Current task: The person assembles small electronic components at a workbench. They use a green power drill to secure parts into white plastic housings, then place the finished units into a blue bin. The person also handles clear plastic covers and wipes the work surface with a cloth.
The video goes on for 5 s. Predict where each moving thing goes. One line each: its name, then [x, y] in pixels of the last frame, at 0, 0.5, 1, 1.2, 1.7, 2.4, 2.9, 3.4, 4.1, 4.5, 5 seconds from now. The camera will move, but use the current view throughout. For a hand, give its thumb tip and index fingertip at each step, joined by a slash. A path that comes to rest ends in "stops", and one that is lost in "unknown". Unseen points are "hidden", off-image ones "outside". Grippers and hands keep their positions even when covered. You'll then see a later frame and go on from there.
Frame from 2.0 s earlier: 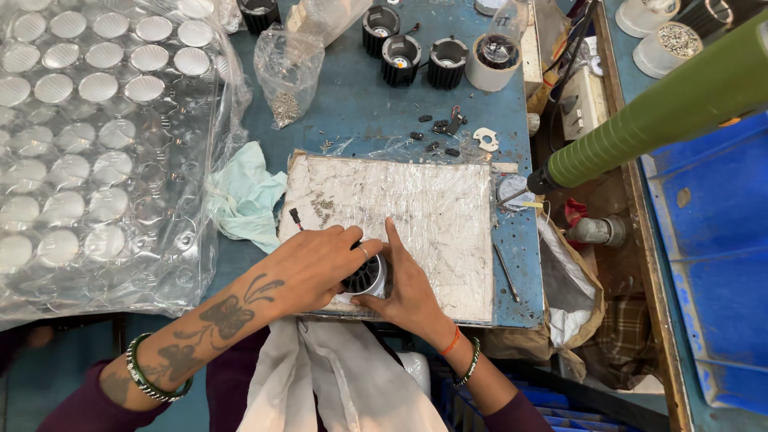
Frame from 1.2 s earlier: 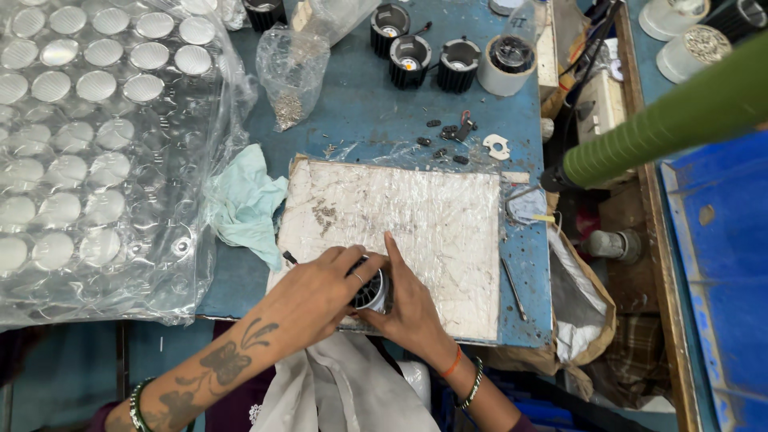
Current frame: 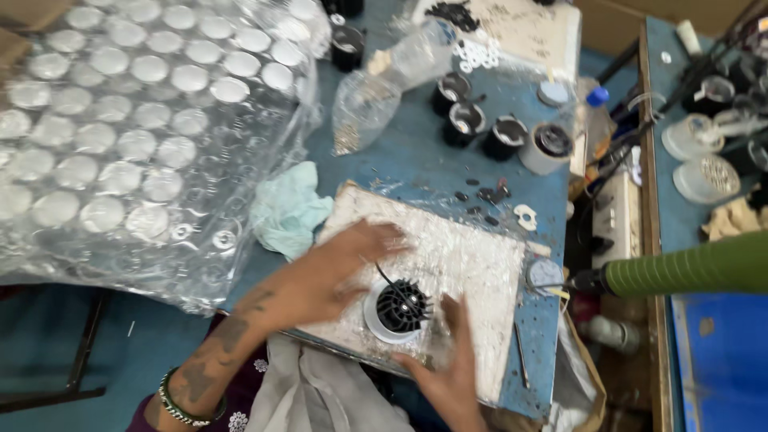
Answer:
green electric screwdriver: [696, 269] [696, 269] [717, 257] [709, 273] [702, 308] [654, 361] [629, 402] [597, 407] [650, 407] [639, 354] [599, 325]
small screw: hidden hidden hidden hidden [337, 228] [380, 337] [402, 354] [401, 355] [406, 365] [414, 331] hidden
left hand: [362, 288]/[396, 246] [339, 249]/[339, 244] [346, 233]/[345, 232] [350, 232]/[346, 230] [337, 225]/[335, 224] [373, 341]/[376, 335] [386, 346]/[393, 341] [392, 358]/[396, 353] [416, 354]/[408, 331] [419, 322]/[393, 294] [418, 316]/[393, 284]
right hand: [397, 352]/[469, 294] outside outside/[761, 216] outside/[756, 229] outside/[727, 262] outside/[609, 352] outside/[601, 358] outside/[576, 359] outside/[601, 358] [713, 427]/[594, 302] [637, 391]/[552, 284]

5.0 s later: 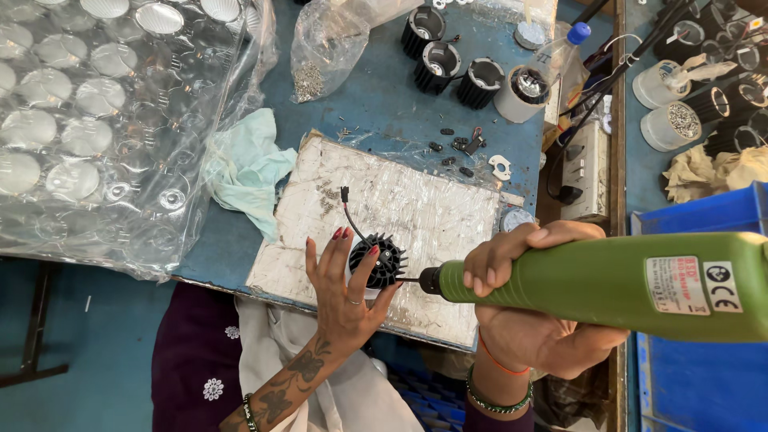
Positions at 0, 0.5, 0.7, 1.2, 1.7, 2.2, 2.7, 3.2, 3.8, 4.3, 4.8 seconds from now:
black finned lamp unit with white housing: [376, 262] [379, 260] [380, 261] [379, 259] [374, 261] [381, 259] [381, 263] [379, 252] [386, 250] [389, 257] [388, 251]
green electric screwdriver: [600, 280] [564, 279] [551, 269] [548, 289] [716, 327] [692, 323] [692, 321] [683, 311] [665, 283] [657, 294] [669, 314]
left hand: [399, 281]/[374, 250] [396, 284]/[396, 256] [395, 284]/[396, 256] [394, 285]/[394, 258] [396, 296]/[345, 243] [396, 305]/[363, 223] [390, 307]/[372, 221] [382, 300]/[371, 213] [388, 292]/[393, 237] [369, 298]/[375, 239] [316, 211]/[317, 206]
right hand: [632, 342]/[543, 242] [565, 336]/[496, 236] [540, 324]/[480, 232] [554, 351]/[482, 249] outside/[656, 289] [736, 395]/[639, 272] [730, 386]/[639, 266] [723, 375]/[629, 268] [667, 346]/[698, 255] [698, 367]/[683, 270] [738, 379]/[661, 281]

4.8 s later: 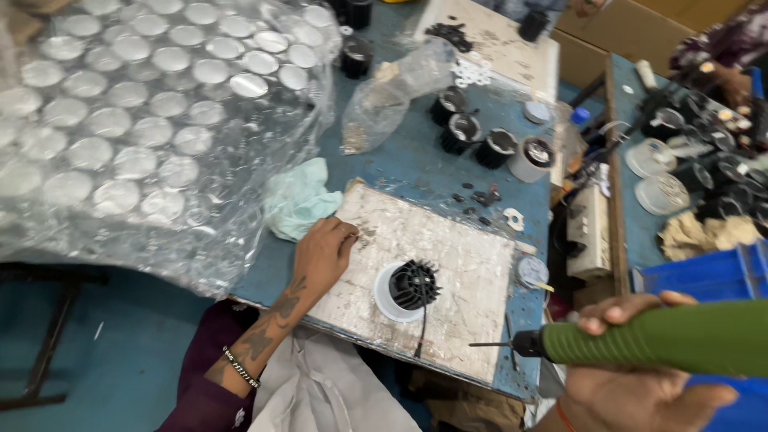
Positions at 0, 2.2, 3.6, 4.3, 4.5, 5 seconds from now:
green electric screwdriver: [666, 338] [654, 318] [662, 337] [676, 368] [658, 366] [678, 364]
right hand: [726, 393]/[658, 311] [689, 365]/[616, 300] [723, 394]/[607, 313] outside/[627, 342] outside/[611, 347] [724, 425]/[595, 332]

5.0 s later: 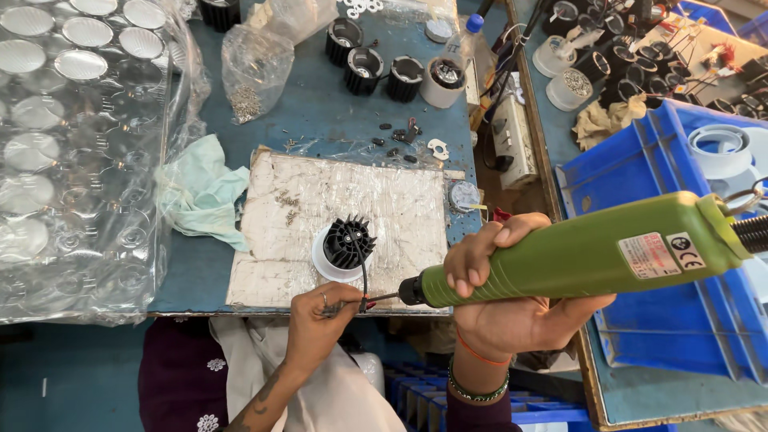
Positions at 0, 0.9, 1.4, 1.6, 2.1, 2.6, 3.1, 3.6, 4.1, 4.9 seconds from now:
black finned lamp unit with white housing: [344, 247] [344, 247] [349, 252] [354, 251] [357, 249] [359, 248] [364, 250] [362, 246] [348, 257] [319, 289]
green electric screwdriver: [576, 257] [543, 247] [558, 247] [555, 248] [546, 244] [515, 238] [522, 254] [556, 219] [599, 217] [634, 100]
left hand: [355, 304]/[360, 297] [366, 298]/[348, 279] [364, 285]/[307, 245] [366, 279]/[309, 238] [365, 270]/[312, 230] [366, 271]/[348, 222] [363, 270]/[354, 224] [369, 282]/[349, 228] [362, 285]/[316, 232] [280, 257]/[302, 259]
right hand: [620, 299]/[503, 249] [611, 290]/[507, 229] [593, 293]/[500, 242] [584, 291]/[496, 239] [579, 287]/[503, 226] [530, 277]/[459, 221] [549, 291]/[453, 229] [577, 269]/[493, 223] [531, 315]/[586, 247] [315, 353]/[320, 259]

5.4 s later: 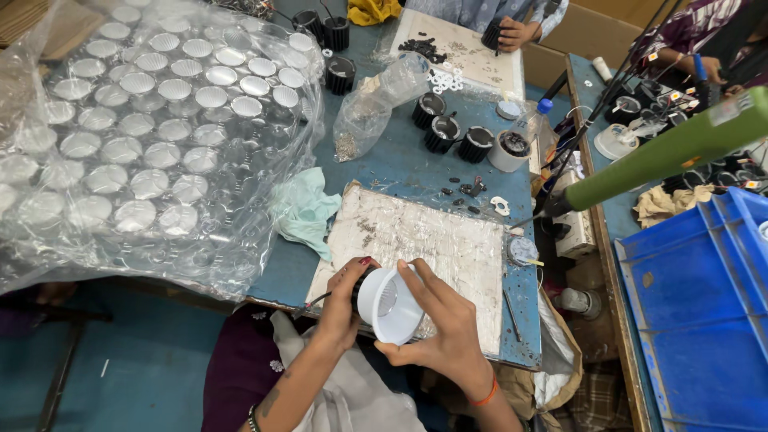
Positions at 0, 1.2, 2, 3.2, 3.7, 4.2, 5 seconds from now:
black finned lamp unit with white housing: [386, 304] [381, 305] [390, 341] [391, 298] [414, 344] outside outside
left hand: [360, 263]/[375, 270] [345, 264]/[367, 269] [387, 374]/[392, 303] [372, 289]/[406, 310] [407, 384]/[397, 310] [413, 317]/[420, 290] [398, 282]/[395, 269]
right hand: [380, 342]/[405, 261] [360, 359]/[386, 292] [369, 385]/[369, 307] [418, 279]/[410, 260] [406, 389]/[423, 301] outside outside

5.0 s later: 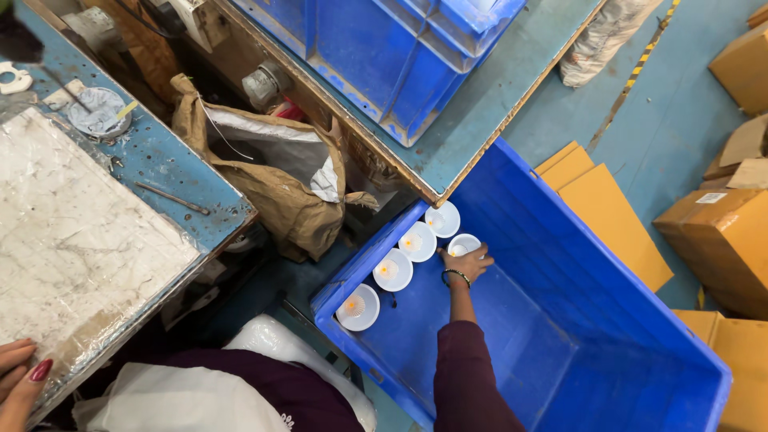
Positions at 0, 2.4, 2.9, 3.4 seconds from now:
left hand: [58, 340]/[41, 328] [70, 362]/[50, 365] [73, 367]/[63, 370] [29, 386]/[22, 402]

